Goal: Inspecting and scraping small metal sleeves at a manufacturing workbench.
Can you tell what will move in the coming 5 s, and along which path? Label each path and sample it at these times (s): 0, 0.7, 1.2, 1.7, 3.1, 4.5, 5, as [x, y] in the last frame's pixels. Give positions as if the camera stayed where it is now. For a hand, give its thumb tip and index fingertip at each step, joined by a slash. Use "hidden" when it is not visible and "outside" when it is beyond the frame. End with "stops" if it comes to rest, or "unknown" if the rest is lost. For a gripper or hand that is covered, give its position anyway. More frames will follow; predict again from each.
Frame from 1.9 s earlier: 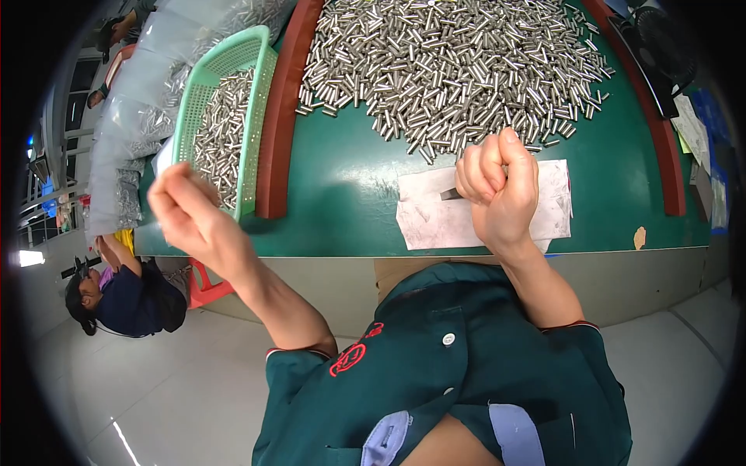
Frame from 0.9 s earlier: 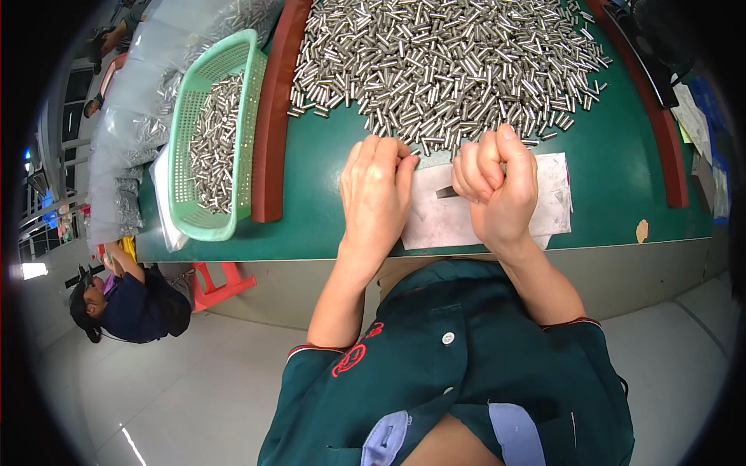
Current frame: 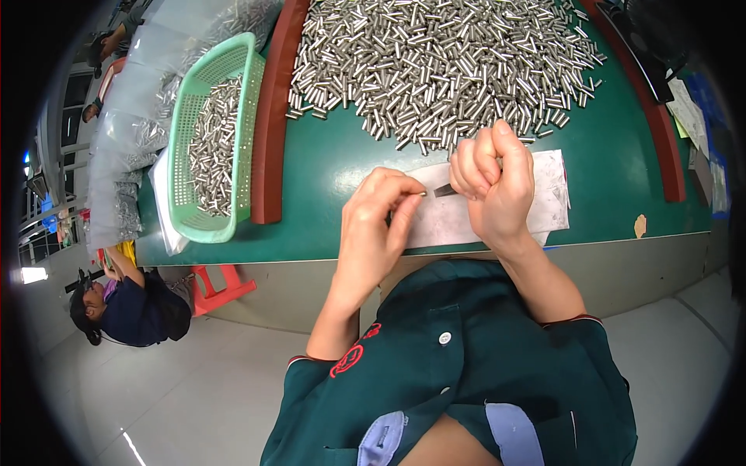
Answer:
small metal sleeve: [421, 193] [426, 191] [427, 191] [424, 188] [401, 184] hidden hidden
small metal sleeve: hidden hidden hidden hidden hidden [423, 166] [414, 183]
left hand: [414, 193]/[413, 185] [420, 197]/[416, 191] [421, 197]/[418, 191] [420, 193]/[416, 186] [394, 177]/[406, 179] [417, 172]/[411, 171] [406, 188]/[405, 185]

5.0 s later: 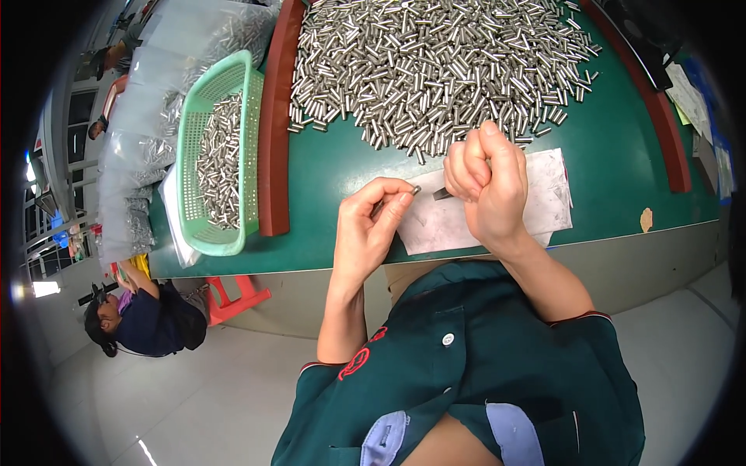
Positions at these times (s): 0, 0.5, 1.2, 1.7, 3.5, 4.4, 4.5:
small metal sleeve: [415, 190] [395, 200] [382, 186] hidden hidden hidden hidden
left hand: [407, 196]/[407, 192] [394, 201]/[393, 195] [371, 183]/[389, 176] [422, 166]/[405, 172] [389, 182]/[409, 190] [390, 185]/[401, 176] [389, 185]/[402, 176]

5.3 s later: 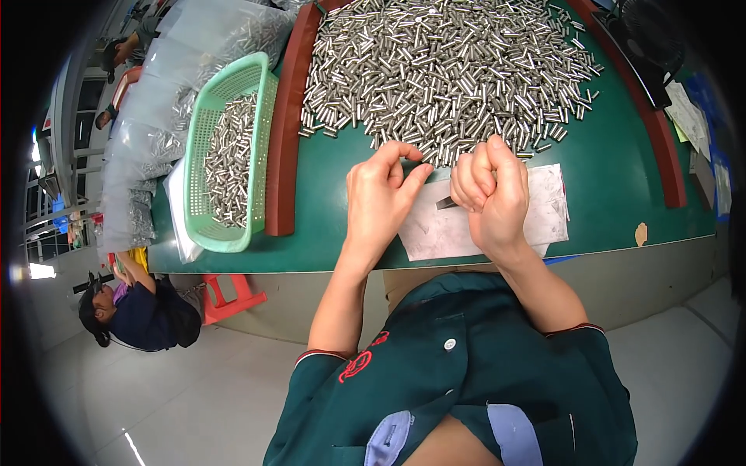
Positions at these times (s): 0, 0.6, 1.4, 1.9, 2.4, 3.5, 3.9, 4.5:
small metal sleeve: hidden hidden hidden hidden hidden [412, 185] [403, 196] [399, 197]
handful of small metal sleeves: hidden hidden [381, 215] [383, 221] [379, 212] [380, 200] hidden hidden
left hand: [424, 171]/[414, 164] [407, 164]/[405, 165] [384, 190]/[396, 184] [380, 186]/[401, 187] [403, 196]/[414, 192] [406, 183]/[409, 186] [392, 187]/[405, 185] [389, 186]/[405, 190]

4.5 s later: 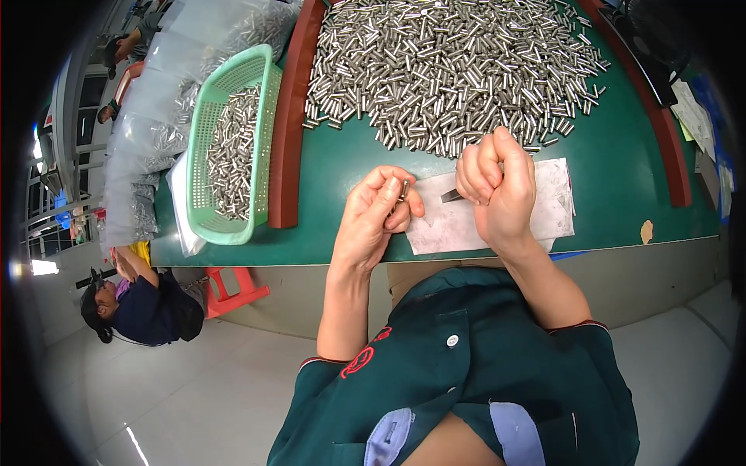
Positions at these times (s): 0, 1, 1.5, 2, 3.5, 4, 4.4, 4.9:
small metal sleeve: hidden hidden [414, 200] [410, 202] [439, 205] [434, 200] hidden hidden
handful of small metal sleeves: hidden hidden [384, 215] [384, 211] hidden [399, 221] [365, 191] [370, 192]
left hand: [394, 177]/[411, 182] [399, 145]/[402, 151] [412, 205]/[413, 195] [403, 199]/[415, 192] [434, 209]/[426, 212] [426, 205]/[417, 210] [363, 162]/[376, 173] [445, 155]/[431, 146]

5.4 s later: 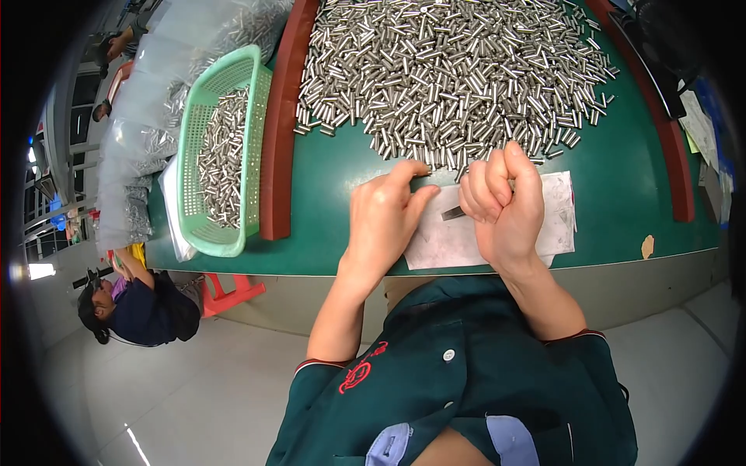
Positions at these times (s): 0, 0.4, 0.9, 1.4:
small metal sleeve: [412, 175] [394, 190] [413, 201] [410, 202]
left hand: [425, 187]/[415, 178] [382, 182]/[390, 183] [408, 206]/[407, 195] [404, 205]/[416, 194]

